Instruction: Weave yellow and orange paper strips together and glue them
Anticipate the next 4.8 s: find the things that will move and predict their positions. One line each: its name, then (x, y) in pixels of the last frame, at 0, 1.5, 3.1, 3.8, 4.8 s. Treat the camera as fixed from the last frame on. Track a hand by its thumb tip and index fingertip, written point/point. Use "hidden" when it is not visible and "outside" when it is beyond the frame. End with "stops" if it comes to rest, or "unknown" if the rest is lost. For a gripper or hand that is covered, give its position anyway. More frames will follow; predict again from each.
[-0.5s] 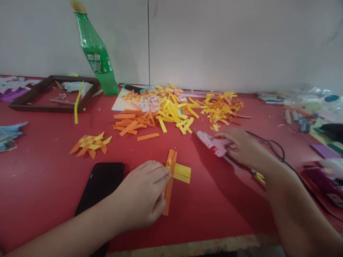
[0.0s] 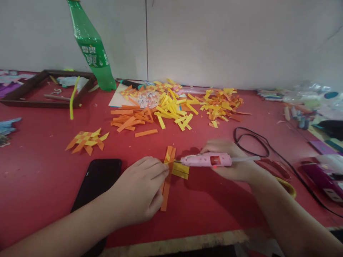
pink hot glue gun: (209, 160) (200, 157) (205, 159) hidden (200, 155)
left hand: (160, 186)/(171, 172) (159, 185)/(170, 174) (156, 175)/(169, 175) stops
right hand: (208, 161)/(205, 161) (208, 161)/(211, 160) (215, 165)/(212, 167) unknown

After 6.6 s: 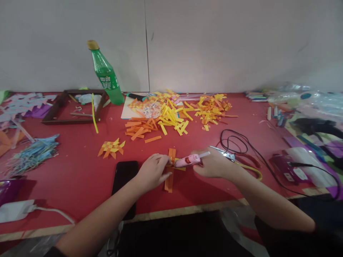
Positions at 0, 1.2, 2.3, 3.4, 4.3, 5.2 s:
pink hot glue gun: (190, 161) (189, 159) (184, 158) (220, 146) (216, 138) (216, 138)
right hand: (198, 162)/(197, 164) (197, 162)/(195, 163) (191, 162)/(190, 162) (223, 146)/(222, 149) (174, 151)/(177, 150) (175, 151)/(177, 153)

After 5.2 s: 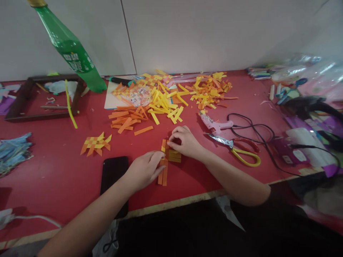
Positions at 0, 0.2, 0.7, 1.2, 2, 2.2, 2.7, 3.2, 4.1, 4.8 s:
left hand: (163, 165)/(164, 158) (163, 166)/(164, 158) (162, 166)/(164, 158) (163, 166)/(164, 159) (163, 164)/(164, 155) (164, 163)/(162, 153) (165, 164)/(160, 156) (164, 166)/(163, 159) (161, 167)/(166, 154) (160, 168)/(169, 152)
right hand: (168, 142)/(171, 144) (168, 142)/(171, 143) (169, 141)/(171, 139) (173, 161)/(169, 156) (169, 160)/(169, 157) (169, 160)/(169, 156) (170, 160)/(169, 156) (169, 160)/(169, 157) (177, 151)/(178, 146) (178, 151)/(177, 148)

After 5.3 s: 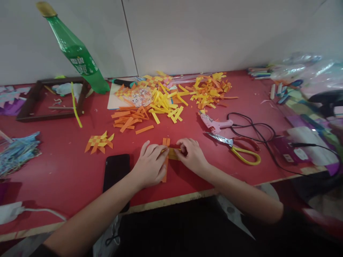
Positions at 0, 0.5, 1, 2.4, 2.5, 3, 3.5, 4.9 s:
woven yellow and orange paper strips: (167, 154) (167, 154) (167, 155) (165, 158) (165, 158) (163, 154) (163, 146) (157, 145)
left hand: (164, 164)/(169, 151) (166, 163)/(168, 150) (175, 168)/(168, 149) (154, 143)/(156, 142) (155, 143)/(156, 142) (164, 153)/(160, 138) (162, 147)/(160, 145) (160, 146)/(156, 140)
right hand: (178, 149)/(178, 147) (178, 149)/(177, 147) (177, 148)/(176, 145) (173, 151)/(173, 151) (171, 150)/(173, 151) (168, 150)/(170, 138) (167, 148)/(169, 136) (168, 153)/(164, 150)

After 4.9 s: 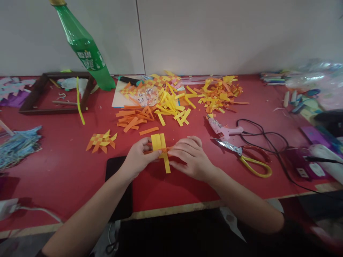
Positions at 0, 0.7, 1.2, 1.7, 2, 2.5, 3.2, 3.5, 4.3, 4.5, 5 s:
woven yellow and orange paper strips: (162, 149) (165, 151) (166, 152) (168, 155) (170, 157) (169, 150) (166, 147) (166, 147) (165, 149) (164, 149) (167, 157)
left hand: (165, 151)/(160, 142) (167, 156)/(165, 147) (167, 158)/(167, 149) (167, 162)/(167, 149) (168, 160)/(165, 143) (172, 156)/(164, 141) (167, 151)/(161, 141) (167, 151)/(159, 140) (167, 150)/(160, 140) (166, 151)/(159, 140) (169, 157)/(164, 147)
right hand: (173, 159)/(169, 155) (172, 158)/(170, 159) (172, 157)/(172, 158) (172, 159)/(177, 143) (176, 154)/(178, 142) (178, 147)/(182, 139) (171, 155)/(181, 150) (170, 156)/(179, 149) (175, 150)/(186, 148) (174, 151)/(186, 149) (176, 151)/(177, 140)

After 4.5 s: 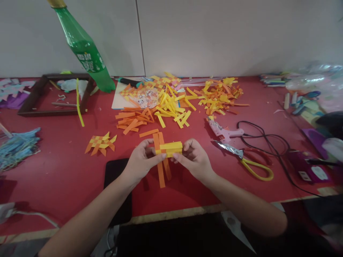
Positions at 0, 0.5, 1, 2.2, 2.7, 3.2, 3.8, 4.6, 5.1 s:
woven yellow and orange paper strips: (165, 152) (167, 159) (167, 157) (165, 156) (169, 164) (174, 159) stops
left hand: (167, 153)/(159, 142) (169, 160)/(165, 149) (169, 159)/(164, 144) (166, 151)/(164, 147) (171, 157)/(170, 152) (167, 157)/(162, 156) (171, 171)/(174, 165) stops
right hand: (174, 154)/(186, 151) (177, 154)/(178, 143) (176, 157)/(175, 144) (186, 145)/(182, 144) (174, 158)/(182, 152) (178, 149)/(176, 145) (177, 169)/(170, 163) (176, 158)/(167, 155) (176, 158)/(169, 150)

